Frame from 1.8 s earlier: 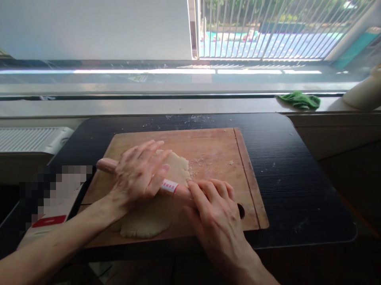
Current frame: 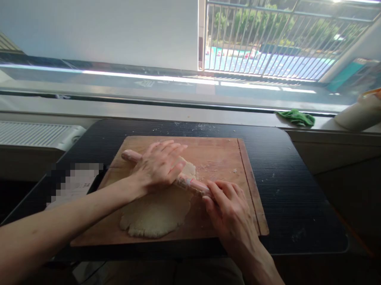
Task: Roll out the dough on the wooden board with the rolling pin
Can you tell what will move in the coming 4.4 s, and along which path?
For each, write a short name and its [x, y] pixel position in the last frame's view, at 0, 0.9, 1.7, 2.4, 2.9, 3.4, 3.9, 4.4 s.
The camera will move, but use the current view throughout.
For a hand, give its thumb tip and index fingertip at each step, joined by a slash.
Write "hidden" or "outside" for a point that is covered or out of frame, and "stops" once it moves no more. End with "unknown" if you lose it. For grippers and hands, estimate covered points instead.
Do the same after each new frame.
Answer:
wooden rolling pin with red and white label: [171, 176] [179, 165] [171, 179] [173, 177] [177, 176] [183, 173] [188, 166] [189, 165]
left hand: [182, 164]/[186, 149] [192, 144]/[190, 134] [178, 162]/[180, 149] [187, 158]/[188, 149] [190, 164]/[193, 153] [198, 160]/[199, 148] [206, 145]/[204, 136] [210, 139]/[205, 131]
right hand: [210, 197]/[206, 184] [213, 194]/[210, 179] [205, 210]/[201, 192] [208, 201]/[204, 183] [205, 201]/[199, 187] [220, 203]/[214, 189] [224, 194]/[220, 183] [227, 192]/[221, 184]

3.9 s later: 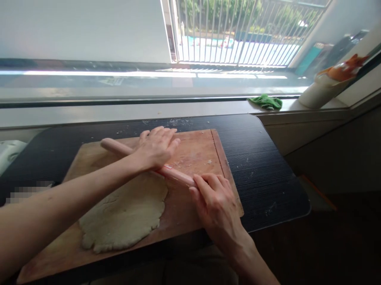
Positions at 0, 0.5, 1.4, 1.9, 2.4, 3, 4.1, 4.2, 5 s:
wooden rolling pin with red and white label: [156, 166] [158, 165] [125, 207] [89, 224] [93, 230] [88, 240] [69, 261] [64, 271] [56, 280]
left hand: [177, 141]/[175, 132] [180, 134]/[176, 127] [117, 202]/[125, 180] [83, 236]/[84, 214] [76, 252]/[81, 226] [74, 266]/[79, 238] unknown
right hand: [195, 189]/[192, 178] [198, 186]/[194, 179] [168, 233]/[161, 213] [110, 175]/[118, 164] [110, 169]/[115, 159] [102, 178]/[101, 159] [67, 187]/[67, 164] [75, 190]/[69, 167] [116, 205]/[112, 189]

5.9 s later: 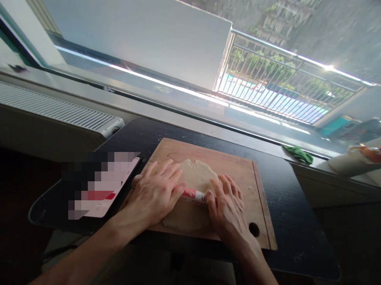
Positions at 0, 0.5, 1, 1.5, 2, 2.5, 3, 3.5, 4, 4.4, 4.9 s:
wooden rolling pin with red and white label: [185, 193] [184, 197] [180, 212] [179, 218] [177, 211] [178, 206] [178, 202] [179, 195] [185, 192] [207, 186] [214, 181]
left hand: [183, 184]/[184, 170] [179, 192]/[182, 177] [170, 212]/[180, 197] [166, 219]/[179, 206] [176, 216]/[186, 202] [181, 213]/[187, 199] [172, 211]/[179, 196] [164, 200]/[171, 190] [179, 183]/[180, 182] [215, 158]/[215, 158] [227, 158]/[224, 148]
right hand: [211, 192]/[211, 181] [210, 202]/[211, 187] [216, 217]/[211, 208] [214, 224]/[210, 208] [208, 217]/[205, 204] [205, 210]/[201, 201] [205, 217]/[204, 204] [215, 217]/[214, 200] [217, 212]/[214, 199] [226, 216]/[224, 201] [231, 208]/[229, 195]

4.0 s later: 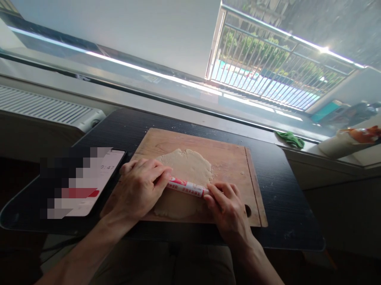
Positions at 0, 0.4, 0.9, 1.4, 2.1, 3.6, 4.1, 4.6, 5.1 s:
wooden rolling pin with red and white label: [174, 184] [198, 176] [205, 170] [207, 169] [212, 162] [195, 163] [197, 163] [187, 154] [183, 152]
left hand: [168, 174]/[169, 174] [206, 147]/[206, 147] [219, 147]/[215, 136] [217, 155]/[220, 145] [227, 143]/[223, 136] [192, 146]/[191, 137] [190, 151]/[189, 140] [173, 144]/[172, 135] [171, 145]/[170, 138]
right hand: [209, 200]/[205, 188] [217, 204]/[215, 190] [223, 196]/[221, 183] [225, 191]/[225, 179] [233, 186]/[231, 175] [223, 189]/[222, 174] [224, 186]/[220, 176] [209, 141]/[209, 141] [196, 136]/[198, 133]

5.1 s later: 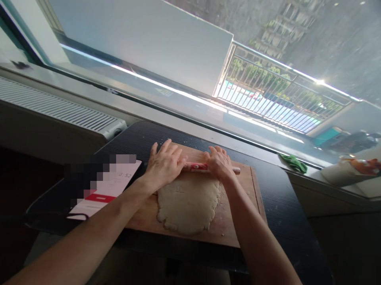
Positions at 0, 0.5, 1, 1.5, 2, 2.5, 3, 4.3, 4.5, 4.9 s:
wooden rolling pin with red and white label: [194, 167] [187, 174] [177, 178] [177, 184] [175, 186] [172, 184] [166, 178] [180, 183] [182, 204] [182, 195]
left hand: [185, 159]/[184, 152] [171, 179]/[176, 164] [160, 193]/[161, 180] [157, 202]/[160, 188] [151, 204]/[156, 192] [152, 210]/[153, 193] [151, 198]/[151, 184] [157, 195]/[157, 182] [159, 212]/[163, 198] [160, 208]/[162, 193]
right hand: [207, 152]/[208, 150] [197, 157]/[199, 153] [177, 156]/[182, 150] [181, 159]/[182, 153] [181, 161]/[182, 152] [175, 158]/[177, 150] [162, 151]/[168, 141] [191, 156]/[193, 155] [198, 186]/[199, 174] [195, 174]/[197, 164]

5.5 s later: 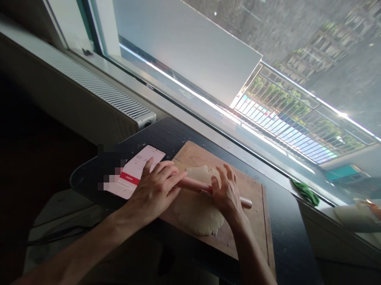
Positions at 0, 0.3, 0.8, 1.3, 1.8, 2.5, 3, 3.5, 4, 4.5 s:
wooden rolling pin with red and white label: [198, 186] [206, 190] [205, 189] [206, 185] [214, 190] [224, 189] [228, 189] stops
left hand: [176, 185]/[186, 176] [210, 166]/[206, 169] [213, 171]/[215, 161] [217, 168]/[217, 160] [227, 172]/[226, 168] [237, 168]/[232, 167] [231, 173]/[230, 170] [229, 180]/[233, 171] stops
right hand: [218, 178]/[219, 169] [225, 189]/[224, 180] [222, 192]/[226, 181] [227, 189]/[226, 182] [232, 207]/[231, 198] [236, 216]/[238, 204] [249, 216]/[247, 203] [250, 218]/[249, 205] [249, 222]/[246, 210] [249, 226]/[248, 210]

